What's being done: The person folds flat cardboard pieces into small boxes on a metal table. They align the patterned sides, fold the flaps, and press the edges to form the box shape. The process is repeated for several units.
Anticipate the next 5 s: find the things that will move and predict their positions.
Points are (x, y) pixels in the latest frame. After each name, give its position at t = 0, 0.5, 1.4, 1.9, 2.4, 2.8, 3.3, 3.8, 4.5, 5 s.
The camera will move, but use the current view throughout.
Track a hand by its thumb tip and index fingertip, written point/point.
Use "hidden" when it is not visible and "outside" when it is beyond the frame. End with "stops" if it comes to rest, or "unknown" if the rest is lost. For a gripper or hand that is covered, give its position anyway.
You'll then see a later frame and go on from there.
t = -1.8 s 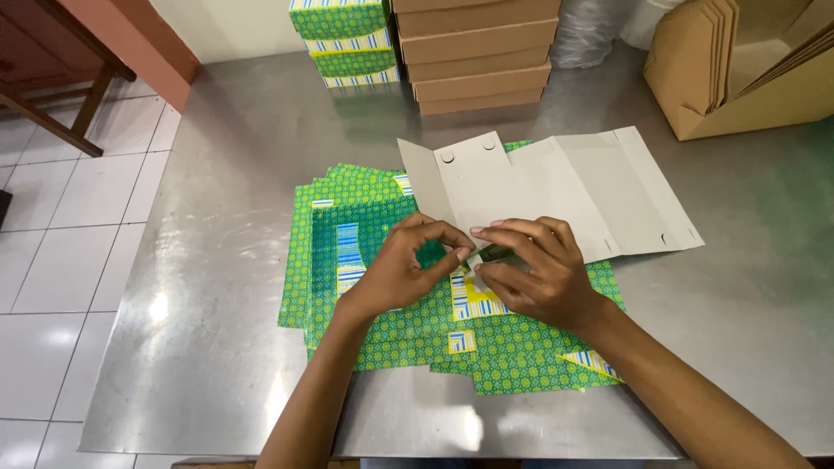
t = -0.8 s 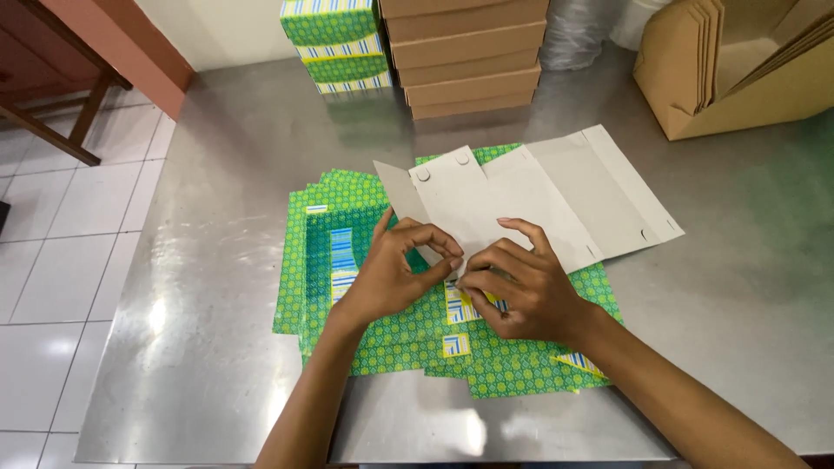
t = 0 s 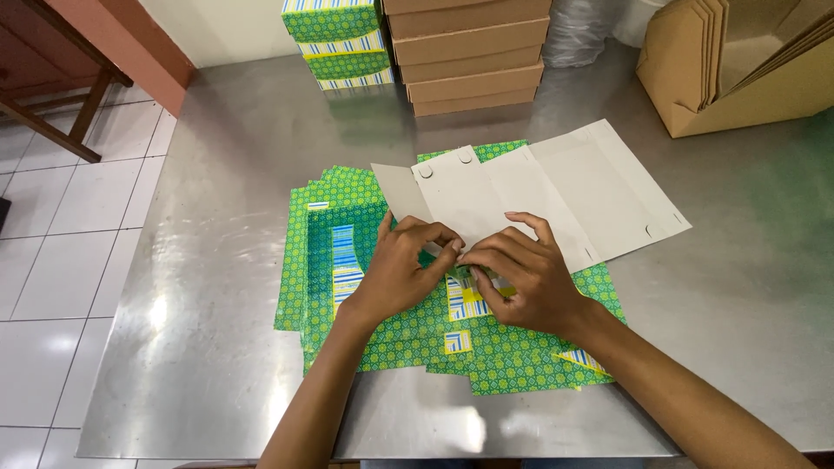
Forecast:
green patterned cardboard box blank with white inside: (517, 208) (515, 207) (517, 205) (520, 193) (526, 204) (510, 206) (493, 209) (441, 246) (442, 233) (445, 233)
left hand: (457, 243)/(462, 245) (456, 241)/(456, 257) (464, 245)/(454, 250) (450, 259)/(449, 253) (458, 249)/(461, 233) (436, 236)/(432, 230) (436, 239)/(432, 239) (461, 291)/(450, 289) (477, 263)/(467, 271) (492, 285)/(469, 292)
right hand: (471, 266)/(462, 266) (473, 263)/(464, 263) (478, 266)/(469, 262) (531, 240)/(525, 252) (517, 244)/(519, 242) (540, 226)/(535, 223) (522, 236)/(516, 221) (516, 225)/(512, 223) (503, 227)/(489, 203) (498, 238)/(482, 225)

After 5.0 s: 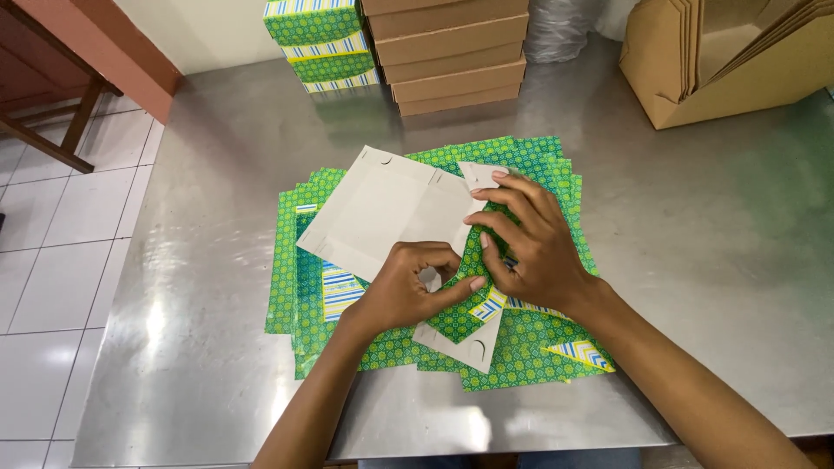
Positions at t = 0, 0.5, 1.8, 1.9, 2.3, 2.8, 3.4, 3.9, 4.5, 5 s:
green patterned cardboard box blank with white inside: (430, 232) (427, 224) (433, 216) (433, 216) (432, 215) (433, 215) (432, 214) (442, 210) (452, 200) (436, 197)
left hand: (477, 282)/(456, 289) (467, 253)/(461, 267) (462, 245)/(470, 242) (463, 246)/(470, 243) (464, 243)/(470, 242) (461, 249)/(469, 235) (460, 255)/(463, 235) (468, 309)/(470, 233) (450, 269)/(465, 246) (430, 240)/(449, 217)
right hand: (483, 235)/(467, 223) (453, 285)/(451, 242) (469, 248)/(458, 230) (471, 248)/(457, 231) (469, 248)/(455, 229) (476, 243)/(477, 232) (488, 228)/(494, 225) (525, 190)/(525, 195) (552, 173)/(551, 178) (508, 202)/(509, 210)

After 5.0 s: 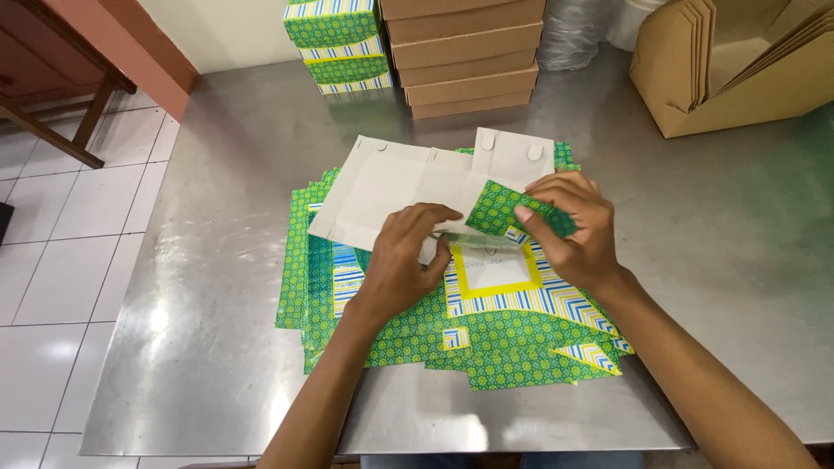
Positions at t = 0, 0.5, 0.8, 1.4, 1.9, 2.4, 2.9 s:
green patterned cardboard box blank with white inside: (450, 198) (431, 198) (427, 202) (425, 200) (425, 213) stops
left hand: (442, 240)/(462, 217) (475, 252)/(481, 248) (478, 252)/(480, 253) (472, 248)/(475, 250) (498, 272)/(495, 281) (489, 274)/(486, 266) (477, 262)/(471, 240)
right hand: (520, 204)/(521, 212) (504, 232)/(490, 227) (497, 241)/(487, 232) (498, 241)/(478, 237) (507, 263)/(499, 269) (505, 253)/(499, 260) (495, 263)/(491, 256)

